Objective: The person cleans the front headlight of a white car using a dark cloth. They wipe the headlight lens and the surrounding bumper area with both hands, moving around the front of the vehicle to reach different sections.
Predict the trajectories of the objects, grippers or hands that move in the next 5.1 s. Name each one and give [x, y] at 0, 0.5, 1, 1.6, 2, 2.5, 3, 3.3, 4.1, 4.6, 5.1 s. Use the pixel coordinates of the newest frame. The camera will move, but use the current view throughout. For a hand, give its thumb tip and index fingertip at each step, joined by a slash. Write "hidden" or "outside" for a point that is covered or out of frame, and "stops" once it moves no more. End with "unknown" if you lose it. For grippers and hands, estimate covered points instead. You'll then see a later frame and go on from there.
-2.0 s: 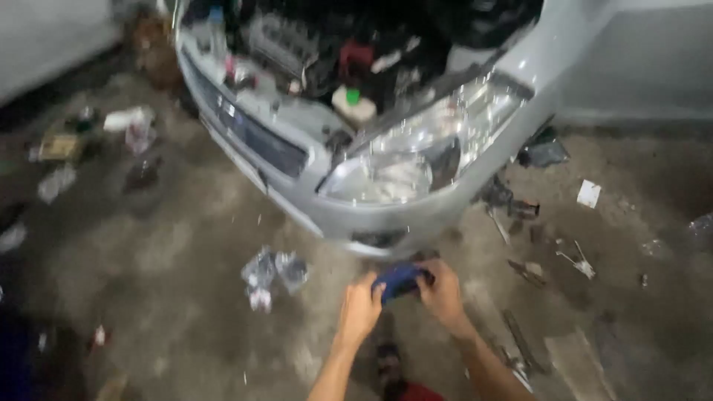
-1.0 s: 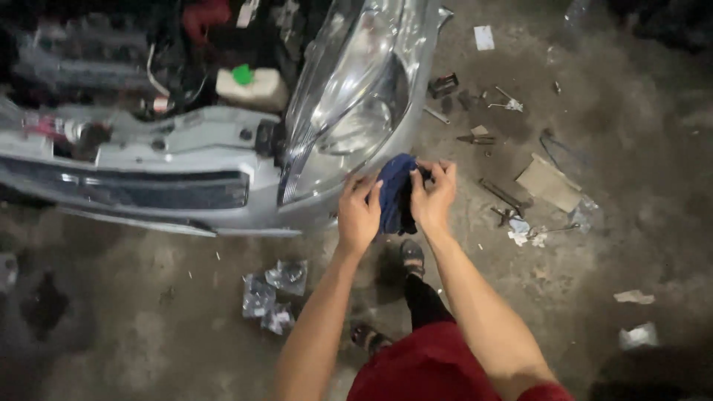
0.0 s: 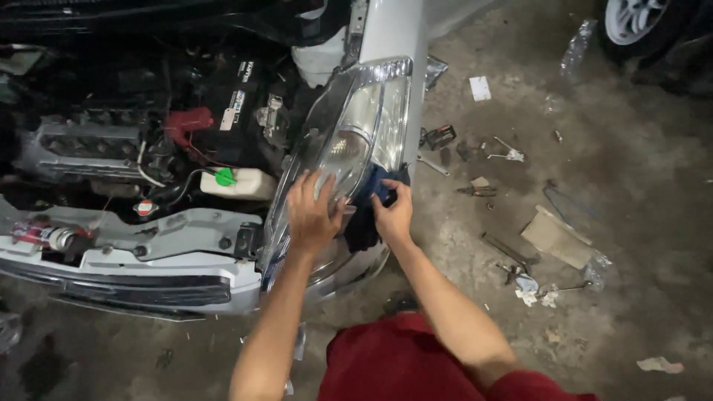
dark blue cloth: [369, 204] [366, 209] [360, 192] [357, 193] [355, 191] [360, 182] [360, 173] [357, 191] [357, 193] [362, 190] [363, 187]
left hand: [345, 198]/[333, 177] [329, 228]/[312, 192] [332, 229]/[314, 188] [327, 238]/[316, 188] stops
right hand: [374, 194]/[384, 183] [368, 208]/[374, 200] [350, 201]/[362, 185] [344, 198]/[359, 183] [336, 206]/[353, 186] [344, 187]/[363, 167] [341, 179]/[363, 158] [335, 211]/[354, 191] [331, 222]/[350, 198] [334, 217]/[354, 193] [338, 210]/[359, 186]

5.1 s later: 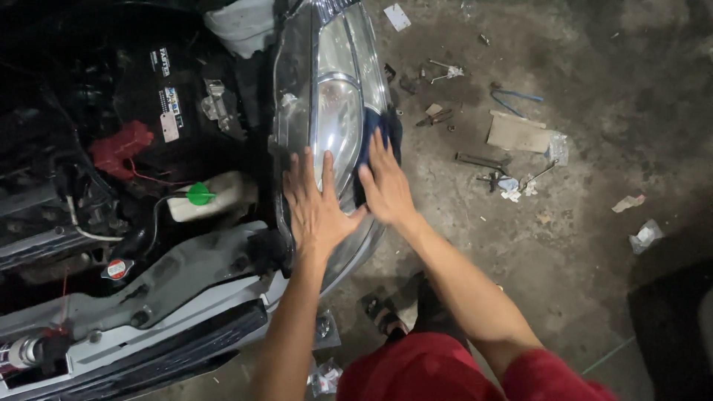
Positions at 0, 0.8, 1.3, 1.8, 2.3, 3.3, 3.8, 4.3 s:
dark blue cloth: [379, 134] [378, 137] [366, 105] [346, 79] [343, 76] [361, 103] [359, 71] [359, 44]
right hand: [363, 169]/[372, 135] [356, 182]/[365, 146] [357, 118]/[362, 91] [316, 114]/[324, 80] [313, 96]/[327, 67] [350, 117]/[361, 91] [349, 68]/[356, 54] [350, 48]/[351, 34]

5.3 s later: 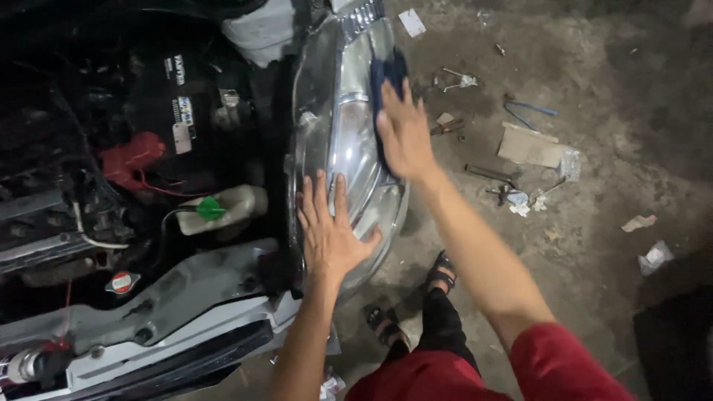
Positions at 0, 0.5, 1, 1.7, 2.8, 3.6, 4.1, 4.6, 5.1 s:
dark blue cloth: [389, 89] [399, 149] [400, 181] [401, 158] [400, 185] [399, 218] stops
left hand: [374, 229]/[340, 176] [376, 227]/[341, 175] [376, 229]/[341, 178] [378, 228]/[343, 177] [365, 211]/[325, 171] [363, 215]/[324, 175] [363, 213]/[327, 179] stops
right hand: [380, 114]/[381, 84] [377, 181]/[392, 145] [395, 174]/[407, 153] [383, 192]/[394, 157] [404, 172]/[411, 160] [371, 199]/[403, 189] [370, 199]/[405, 183] [373, 198]/[405, 180] [370, 196]/[399, 185]

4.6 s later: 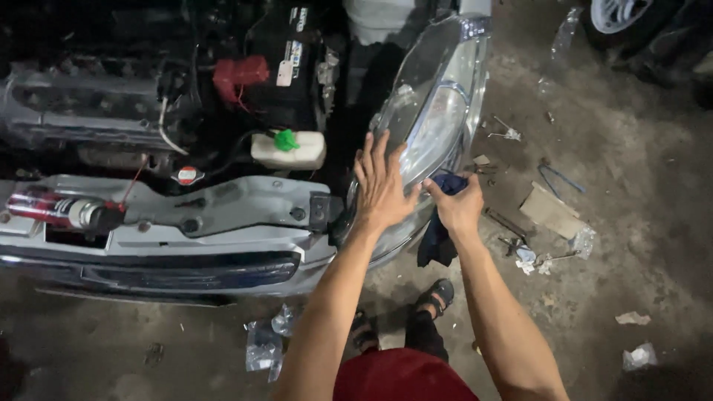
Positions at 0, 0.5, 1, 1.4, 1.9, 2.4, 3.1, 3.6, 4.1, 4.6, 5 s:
dark blue cloth: [441, 208] [440, 208] [446, 193] [449, 190] [455, 188] [567, 193] [605, 111] [539, 57] [504, 21] stops
left hand: [417, 189]/[404, 145] [413, 189]/[400, 148] [418, 185]/[401, 144] [421, 184]/[402, 142] [424, 180]/[399, 139] [442, 178]/[406, 158] [468, 141]/[423, 133] [483, 72]/[446, 61] [484, 3]/[451, 41] [478, 7]/[463, 31] [461, 31]/[449, 40]
right hand: [426, 182]/[458, 178] [426, 178]/[451, 180] [428, 180]/[450, 180] [431, 179]/[452, 178] [439, 179]/[459, 176] [556, 179]/[554, 169] [591, 89]/[584, 87] [515, 38]/[512, 31] [482, 18]/[490, 0] [486, 20]/outside [481, 19]/[483, 2]

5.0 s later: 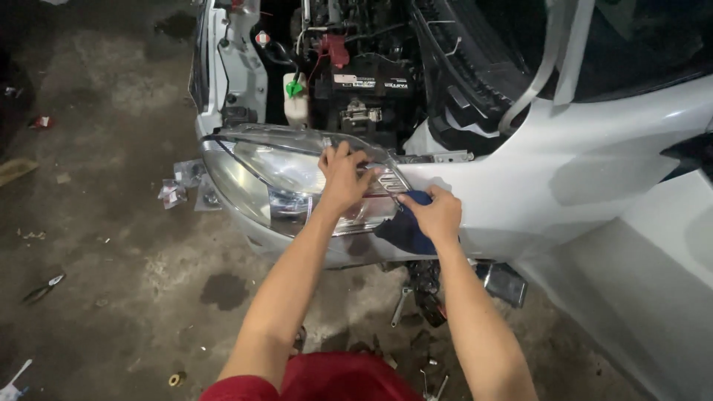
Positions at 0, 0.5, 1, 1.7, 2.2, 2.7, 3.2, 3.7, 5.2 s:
dark blue cloth: [409, 225] [408, 224] [395, 209] [410, 206] [408, 207] [395, 215] [397, 219] [401, 216] [409, 217]
left hand: [376, 172]/[368, 164] [380, 176]/[371, 166] [367, 177]/[369, 167] [392, 172]/[370, 161] [385, 172]/[372, 163] [366, 176]/[365, 168] [368, 179]/[368, 166] [379, 182]/[375, 163] [369, 179]/[372, 166]
right hand: [402, 196]/[423, 200] [408, 193]/[418, 192] [390, 176]/[398, 170] [425, 170]/[430, 172] [419, 172]/[427, 171] [385, 179]/[394, 174] [391, 189]/[399, 182] [407, 184]/[417, 179] [410, 190]/[419, 187]

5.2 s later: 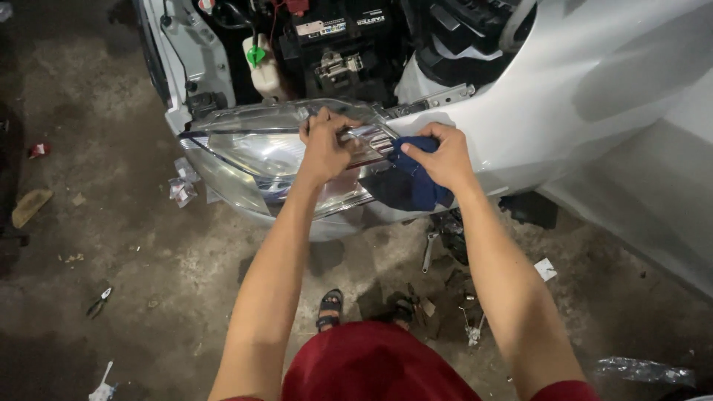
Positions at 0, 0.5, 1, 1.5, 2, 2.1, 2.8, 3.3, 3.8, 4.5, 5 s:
dark blue cloth: [410, 178] [407, 178] [406, 179] [397, 179] [398, 180] [398, 179] [412, 179] [411, 182] [439, 182] stops
left hand: [359, 145]/[358, 129] [381, 134]/[361, 126] [377, 136]/[361, 126] [370, 134]/[360, 127] [371, 138]/[359, 130] [369, 139]/[358, 131] [381, 152]/[365, 124] [378, 158]/[360, 128] [410, 155]/[370, 127] [407, 164]/[372, 124] [417, 160]/[377, 123]
right hand: [405, 148]/[416, 142] [404, 145]/[414, 140] [397, 147]/[413, 140] [390, 151]/[395, 142] [392, 150]/[400, 144] [394, 149]/[403, 143] [405, 148]/[412, 142] [399, 153]/[407, 146] [436, 153]/[447, 149] stops

